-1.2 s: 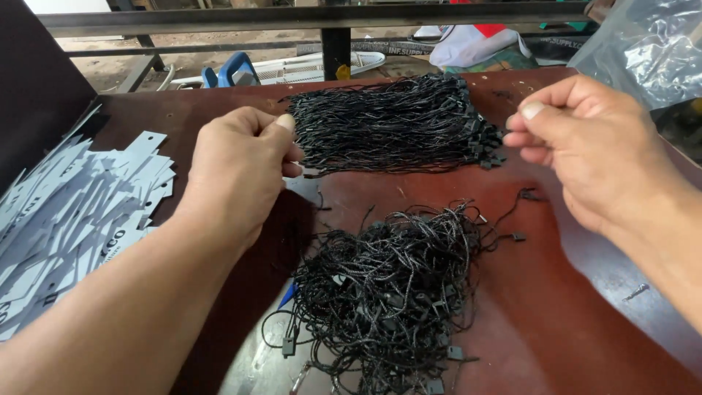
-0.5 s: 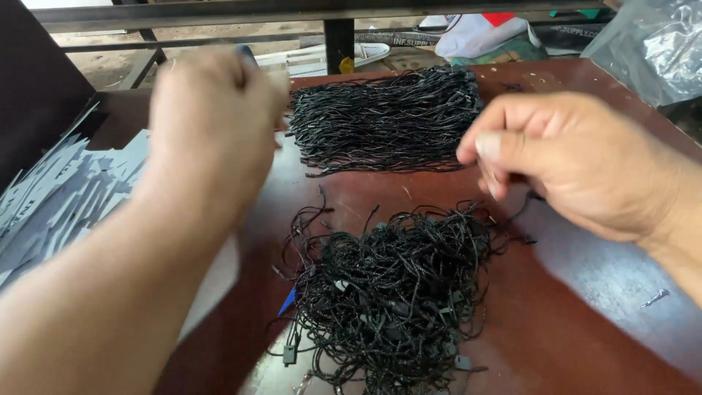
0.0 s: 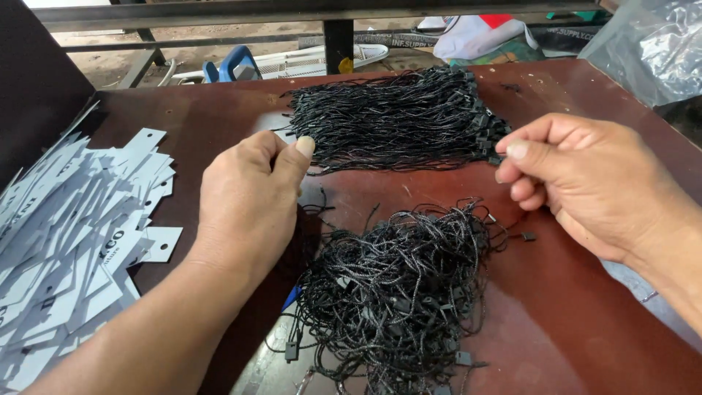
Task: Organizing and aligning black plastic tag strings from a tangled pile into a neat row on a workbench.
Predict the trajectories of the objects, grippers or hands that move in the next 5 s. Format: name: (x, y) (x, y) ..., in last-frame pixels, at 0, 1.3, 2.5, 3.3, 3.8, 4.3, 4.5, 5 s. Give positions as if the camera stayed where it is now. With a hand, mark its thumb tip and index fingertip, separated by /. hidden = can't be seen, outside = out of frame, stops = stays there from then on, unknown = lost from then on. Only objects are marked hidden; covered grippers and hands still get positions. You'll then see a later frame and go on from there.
black tag string: (404, 151) (410, 112) (404, 101) hidden hidden hidden hidden hidden
black tag string: hidden hidden hidden (483, 203) (454, 227) (461, 192) (477, 184) (468, 228)
tangled pile of black tag strings: (389, 296) (389, 296) (389, 296) (400, 304) (391, 270) (393, 269) (383, 267) (385, 274)
left hand: (303, 136)/(281, 186) (301, 105)/(294, 134) (286, 114)/(293, 113) (352, 218)/(354, 218) (365, 220)/(362, 203) (365, 202)/(356, 202) (344, 199)/(345, 199) (355, 198)/(346, 181)
right hand: (512, 147)/(504, 150) (523, 113)/(522, 113) (517, 98)/(517, 85) (503, 193)/(498, 202) (486, 226)/(479, 214) (511, 196)/(517, 205) (534, 188)/(525, 178) (497, 236)/(521, 248)

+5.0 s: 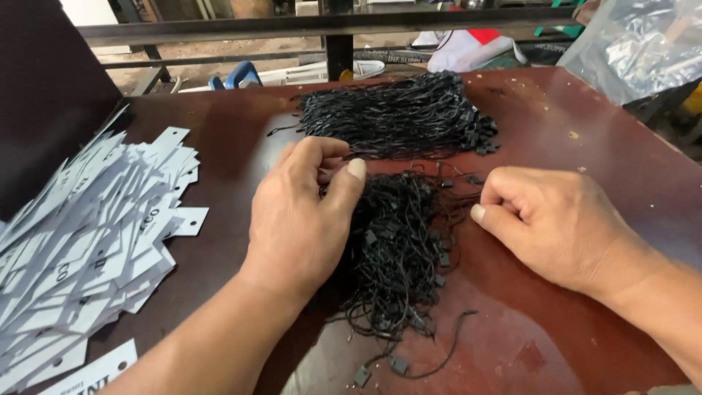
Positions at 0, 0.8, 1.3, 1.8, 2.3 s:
black tag string: (455, 203) (470, 166) (453, 134) (415, 131) (403, 100)
tangled pile of black tag strings: (384, 247) (387, 261) stops
left hand: (358, 169)/(350, 159) (478, 199)/(452, 116) (392, 121)/(385, 162) (314, 129)/(321, 147) (324, 102)/(324, 117)
right hand: (480, 208)/(501, 217) (503, 161)/(493, 151) (526, 141)/(518, 144) (511, 125)/(507, 130) (482, 96)/(480, 95)

